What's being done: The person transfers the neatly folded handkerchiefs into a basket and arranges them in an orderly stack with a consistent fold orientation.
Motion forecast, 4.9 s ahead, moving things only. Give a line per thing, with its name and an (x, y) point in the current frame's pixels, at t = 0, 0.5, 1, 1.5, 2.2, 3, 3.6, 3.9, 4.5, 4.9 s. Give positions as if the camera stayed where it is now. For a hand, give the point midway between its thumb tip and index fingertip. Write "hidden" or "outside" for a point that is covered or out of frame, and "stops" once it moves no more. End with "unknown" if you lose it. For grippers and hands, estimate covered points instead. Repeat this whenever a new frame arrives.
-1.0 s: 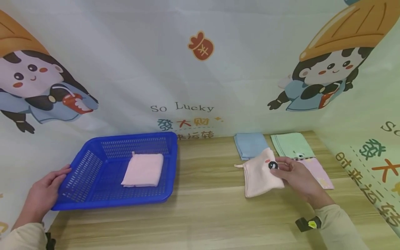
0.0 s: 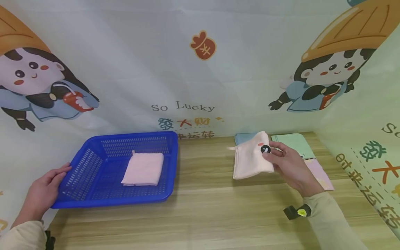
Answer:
pale pink handkerchief with black emblem: (252, 158) (244, 152) (238, 149) (229, 143) (217, 140) (201, 140) (192, 142) (186, 143) (178, 145) (172, 146)
right hand: (255, 146) (248, 140) (242, 137) (234, 131) (223, 129) (206, 129) (197, 130) (192, 131) (183, 134) (177, 134)

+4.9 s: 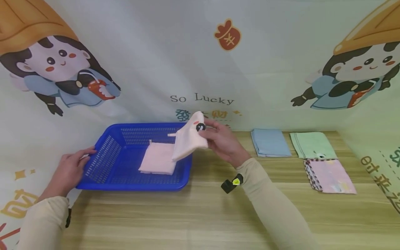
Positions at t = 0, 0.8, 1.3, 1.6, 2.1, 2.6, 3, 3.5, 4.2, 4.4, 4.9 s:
pale pink handkerchief with black emblem: (189, 138) (178, 139) (173, 140) (174, 140) (167, 139) (158, 138) (154, 142) (153, 144) (157, 155) stops
right hand: (194, 127) (185, 128) (181, 128) (181, 128) (174, 127) (165, 129) (160, 133) (159, 136) (161, 145) (161, 147) (160, 144)

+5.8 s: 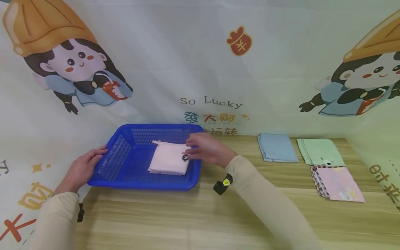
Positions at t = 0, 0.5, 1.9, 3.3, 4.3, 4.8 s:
right hand: (185, 137) (208, 138) (270, 139) (281, 140) (282, 151) (281, 153)

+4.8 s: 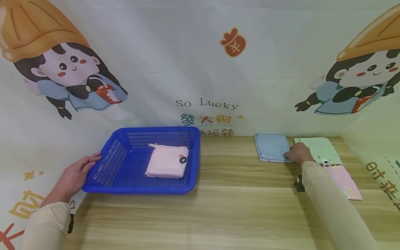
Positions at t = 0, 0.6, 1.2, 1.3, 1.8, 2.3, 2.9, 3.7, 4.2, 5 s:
light blue handkerchief: (273, 148) (272, 147) (271, 146) (271, 145) (270, 144) (270, 144) (267, 141) (258, 139) (251, 137) (236, 133)
right hand: (278, 153) (276, 150) (272, 145) (272, 144) (270, 141) (270, 139) (267, 136) (259, 134) (252, 132) (238, 130)

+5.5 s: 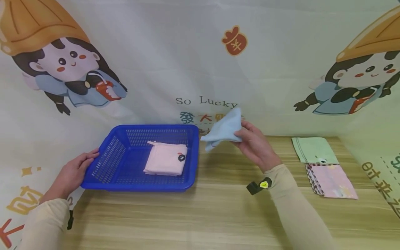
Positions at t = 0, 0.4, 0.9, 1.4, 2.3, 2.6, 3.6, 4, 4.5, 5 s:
light blue handkerchief: (224, 129) (217, 129) (207, 128) (200, 128) (184, 133) (179, 134) (168, 134) (166, 136) (161, 137) (159, 139)
right hand: (227, 127) (220, 126) (212, 126) (203, 125) (187, 128) (183, 127) (174, 127) (171, 131) (166, 134) (164, 136)

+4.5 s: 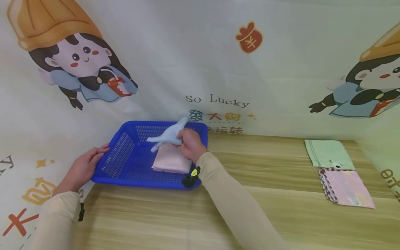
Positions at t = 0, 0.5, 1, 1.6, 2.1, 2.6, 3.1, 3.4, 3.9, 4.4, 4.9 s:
light blue handkerchief: (170, 135) (168, 136) (165, 135) (167, 142) (168, 145) (168, 146) (170, 150) (170, 150) (170, 151) (173, 153) (173, 153)
right hand: (174, 132) (172, 134) (171, 131) (176, 140) (169, 148) (172, 148) (174, 149) (177, 147) (183, 143) (188, 143) (194, 143)

